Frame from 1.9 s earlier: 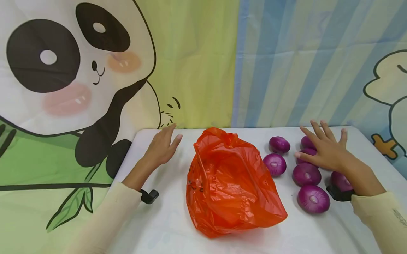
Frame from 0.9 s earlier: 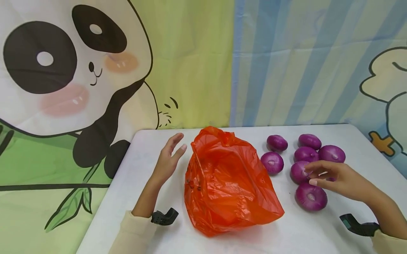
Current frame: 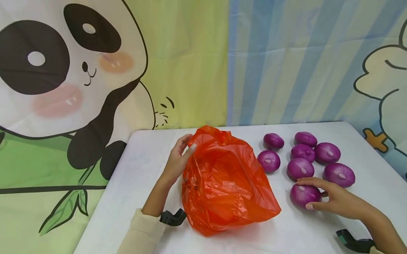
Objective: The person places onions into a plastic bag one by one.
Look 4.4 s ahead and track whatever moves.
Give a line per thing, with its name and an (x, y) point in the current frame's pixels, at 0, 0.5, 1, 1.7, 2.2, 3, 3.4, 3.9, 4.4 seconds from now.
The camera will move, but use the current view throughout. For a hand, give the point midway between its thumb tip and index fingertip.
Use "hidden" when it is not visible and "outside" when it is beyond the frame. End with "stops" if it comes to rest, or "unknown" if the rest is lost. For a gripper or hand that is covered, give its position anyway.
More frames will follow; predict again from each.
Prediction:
red plastic bag: (227, 181) (227, 181) (228, 182) (229, 184) (230, 186) (232, 189) (231, 191) (231, 191) (227, 189)
purple onion: (306, 195) (306, 195) (300, 190) (297, 168) (283, 157) (247, 143) (220, 155) (217, 167) (216, 171)
left hand: (192, 140) (194, 141) (193, 142) (193, 144) (194, 144) (196, 146) stops
right hand: (300, 195) (300, 196) (295, 192) (295, 170) (281, 159) (245, 145) (217, 157) (211, 167) (211, 171)

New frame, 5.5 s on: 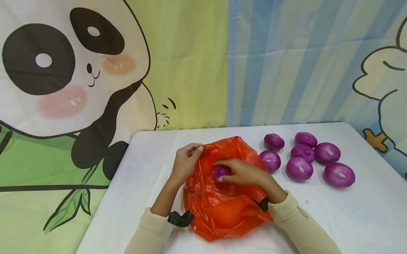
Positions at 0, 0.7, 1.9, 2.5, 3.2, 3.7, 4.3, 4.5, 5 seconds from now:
purple onion: (222, 174) (226, 168) stops
purple onion: (270, 162) (270, 162) (270, 162) (270, 162) (270, 162) (270, 162) (270, 158) (270, 157) (265, 148)
left hand: (202, 148) (201, 147) (196, 145) (192, 144) stops
right hand: (214, 174) (218, 170) (251, 141) (264, 137) (266, 149) (265, 154) (264, 159) (263, 158) (261, 145)

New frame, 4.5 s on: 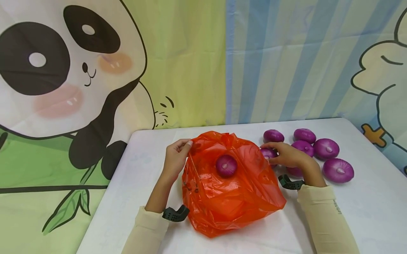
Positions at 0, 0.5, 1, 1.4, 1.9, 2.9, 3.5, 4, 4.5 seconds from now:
purple onion: (268, 155) (263, 144) (262, 133) (260, 131) (253, 136) (227, 168) (232, 177) (229, 184) (226, 183)
right hand: (262, 156) (260, 143) (263, 131) (263, 129) (257, 136) (224, 169) (226, 177) stops

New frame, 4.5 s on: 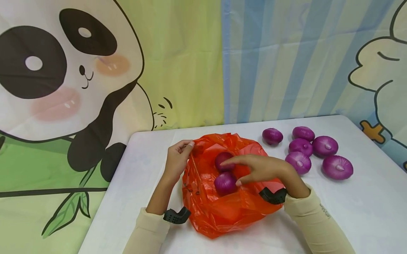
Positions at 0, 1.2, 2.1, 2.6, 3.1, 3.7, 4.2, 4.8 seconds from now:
right hand: (227, 176) (237, 165) (247, 150) (255, 134) (259, 126) (264, 128) (268, 130) (266, 135)

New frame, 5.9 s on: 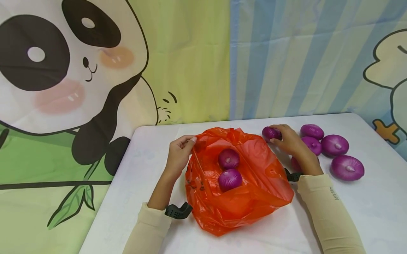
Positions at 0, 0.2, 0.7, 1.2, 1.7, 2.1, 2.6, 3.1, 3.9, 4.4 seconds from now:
small purple onion: (272, 134) (272, 133) (276, 120) (276, 111) (273, 110) (260, 118) (234, 147) (226, 163) (211, 182) (211, 182)
right hand: (271, 134) (272, 132) (276, 121) (278, 113) (279, 113) (266, 122) (239, 148) (225, 165) (225, 167) (245, 147)

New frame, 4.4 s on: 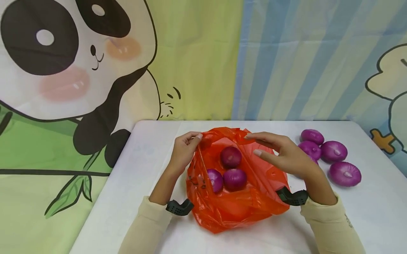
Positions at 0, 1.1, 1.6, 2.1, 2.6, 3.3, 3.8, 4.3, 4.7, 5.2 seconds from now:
purple onion: (307, 165) (307, 165) (307, 165) (307, 165) (301, 165) (299, 164) (297, 164) (293, 166) (286, 160) (281, 154)
right hand: (251, 147) (289, 150) (304, 154) (304, 158) (295, 166) (297, 168) (295, 168) (291, 169) (291, 165) (290, 162)

